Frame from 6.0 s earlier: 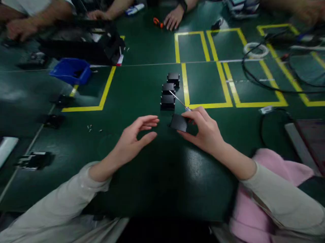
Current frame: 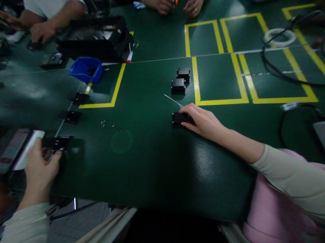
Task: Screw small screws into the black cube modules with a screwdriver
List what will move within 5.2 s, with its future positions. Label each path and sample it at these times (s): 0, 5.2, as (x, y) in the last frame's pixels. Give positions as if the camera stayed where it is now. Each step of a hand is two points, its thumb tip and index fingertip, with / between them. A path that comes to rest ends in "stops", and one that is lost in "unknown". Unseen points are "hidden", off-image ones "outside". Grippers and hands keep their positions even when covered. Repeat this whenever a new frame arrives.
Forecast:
small screwdriver: (180, 105) (181, 120)
black cube module: (180, 119) (182, 135)
right hand: (184, 123)/(180, 114) (186, 139)/(181, 130)

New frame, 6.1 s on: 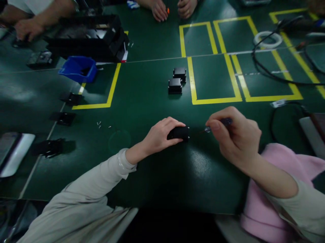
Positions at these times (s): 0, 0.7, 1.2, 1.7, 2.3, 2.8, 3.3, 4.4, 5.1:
small screwdriver: (213, 127) (206, 130) (195, 129) hidden hidden hidden (198, 127) (198, 115) (198, 118)
black cube module: (180, 134) (180, 133) (179, 133) (181, 132) (181, 132) (181, 132) (179, 131) (177, 120) (176, 121)
black cube module: (175, 85) (175, 85) (175, 85) (175, 85) (175, 101) (175, 105) stops
black cube module: (180, 74) (180, 74) (180, 74) (180, 74) (180, 87) (179, 93) stops
left hand: (183, 140)/(185, 127) (182, 140)/(184, 127) (182, 140)/(183, 128) (178, 106)/(182, 96) (184, 87)/(189, 79) (184, 121)/(189, 113) (180, 137)/(186, 123) (177, 126)/(183, 112) (177, 126)/(183, 112)
right hand: (210, 120)/(210, 128) (199, 125)/(201, 129) (194, 125)/(196, 129) (193, 131)/(196, 135) (195, 130)/(197, 135) (198, 129)/(197, 131) (197, 126)/(197, 128) (196, 109)/(197, 110) (196, 111)/(196, 110)

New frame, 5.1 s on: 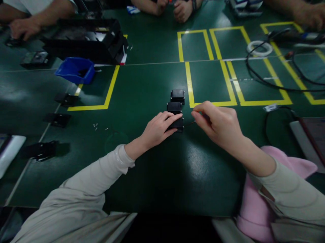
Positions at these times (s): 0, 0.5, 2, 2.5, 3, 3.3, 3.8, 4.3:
right hand: (193, 114)/(194, 114) (195, 114)/(193, 111) (192, 114)/(193, 112) (189, 109)/(190, 110) (191, 112)/(191, 112) stops

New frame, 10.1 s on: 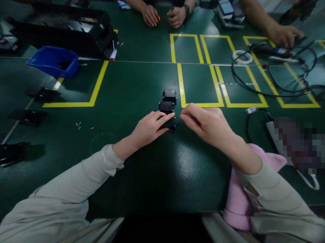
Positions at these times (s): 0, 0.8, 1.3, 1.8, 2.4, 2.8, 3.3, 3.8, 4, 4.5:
right hand: (182, 116)/(182, 117) (183, 116)/(180, 115) (183, 115)/(182, 113) (183, 115)/(182, 114) (185, 115)/(181, 111) (185, 114)/(180, 110) (183, 115)/(182, 113) stops

